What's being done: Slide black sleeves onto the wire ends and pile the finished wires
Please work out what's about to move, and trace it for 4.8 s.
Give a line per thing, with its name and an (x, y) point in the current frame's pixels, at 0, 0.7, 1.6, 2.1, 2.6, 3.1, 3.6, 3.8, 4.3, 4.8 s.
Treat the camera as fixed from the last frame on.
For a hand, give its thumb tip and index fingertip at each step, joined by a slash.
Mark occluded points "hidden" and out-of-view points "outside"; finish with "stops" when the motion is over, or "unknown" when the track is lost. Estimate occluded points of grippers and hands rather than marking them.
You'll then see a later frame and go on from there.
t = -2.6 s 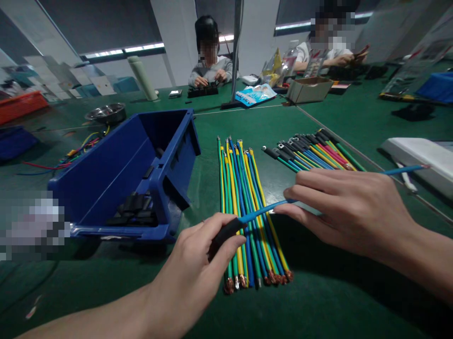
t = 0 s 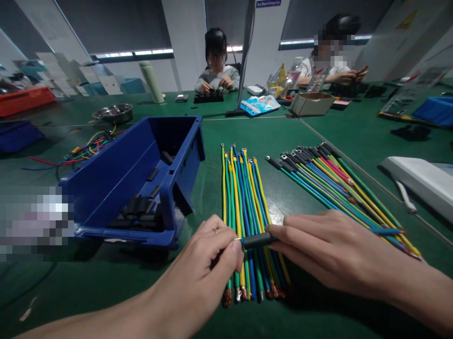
blue wire: (320, 235) (322, 234) (315, 238) (309, 213) (318, 189) (332, 180) (302, 204) (303, 206) (311, 196) hidden
black sleeve: (256, 241) (253, 241) (250, 250) (238, 225) (269, 158) (287, 130) (267, 162) (267, 162) (275, 158) hidden
bunch of sleeved wires: (333, 190) (333, 190) (333, 190) (333, 190) (333, 190) (333, 190) (333, 190) (333, 190) (349, 185) (348, 197)
left hand: (238, 237)/(235, 277) (239, 236)/(235, 277) (235, 248)/(227, 284) (215, 225)/(216, 260) (232, 246)/(254, 228) (241, 252)/(249, 217) (241, 254)/(253, 220) (237, 248)/(241, 206) (237, 252)/(243, 209) (237, 253)/(244, 210)
right hand: (278, 245)/(272, 242) (276, 245)/(266, 232) (281, 254)/(264, 240) (305, 216)/(298, 205) (304, 182)/(299, 178) (321, 177)/(316, 172) (291, 198)/(277, 186) (301, 200)/(281, 186) (303, 189)/(291, 178) (297, 181)/(336, 152)

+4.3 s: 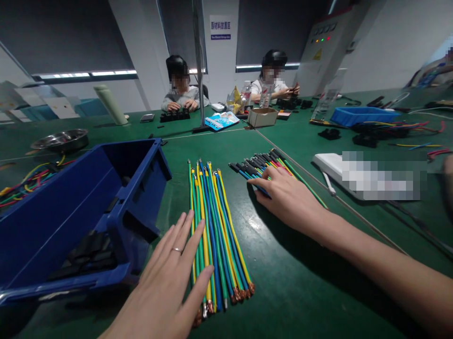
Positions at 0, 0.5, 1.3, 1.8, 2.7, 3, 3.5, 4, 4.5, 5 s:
bunch of sleeved wires: (283, 184) (291, 193) (297, 187) (296, 186) (290, 190) stops
left hand: (205, 266)/(207, 222) (207, 267)/(207, 223) (205, 266)/(207, 224) (206, 266)/(208, 222) (188, 247)/(194, 216) (184, 255)/(197, 220) (193, 252)/(201, 220) (195, 256)/(201, 219) (195, 256)/(201, 219) (188, 257)/(198, 221)
right hand: (260, 191)/(251, 183) (255, 185)/(282, 156) (272, 175)/(274, 166) (263, 179)/(273, 152) (191, 338)/(188, 280) (190, 336)/(190, 283) (197, 335)/(198, 273) (201, 325)/(198, 271) (205, 334)/(196, 267) (197, 322)/(191, 267)

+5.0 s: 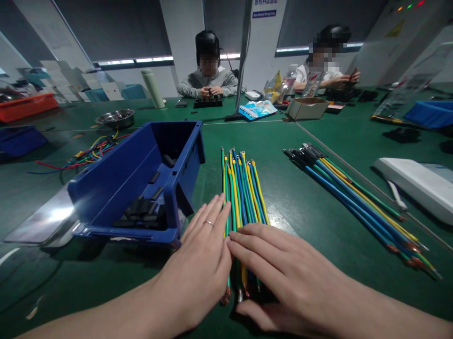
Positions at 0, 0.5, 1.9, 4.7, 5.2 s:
yellow-green wire: hidden (262, 202) (283, 208) (292, 202) (314, 167)
left hand: (221, 238)/(231, 206) (243, 245)/(240, 207) (264, 311)/(265, 234) unknown
right hand: (236, 298)/(228, 248) (297, 274)/(263, 218) (276, 219)/(284, 225) (274, 184)/(263, 183) (305, 158)/(292, 157)

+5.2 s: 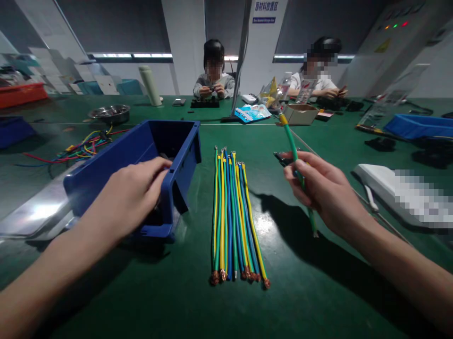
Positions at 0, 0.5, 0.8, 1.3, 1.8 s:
yellow-green wire: (298, 169) (282, 187) (278, 192) (290, 191) (296, 205)
left hand: (166, 173)/(174, 170) (221, 260)/(245, 241) (228, 245)/(241, 227) (215, 237)/(234, 224) (213, 221)/(206, 206)
right hand: (290, 161)/(279, 160) (267, 185)/(265, 188) (266, 192)/(263, 193) (277, 190)/(262, 180) (266, 207)/(283, 213)

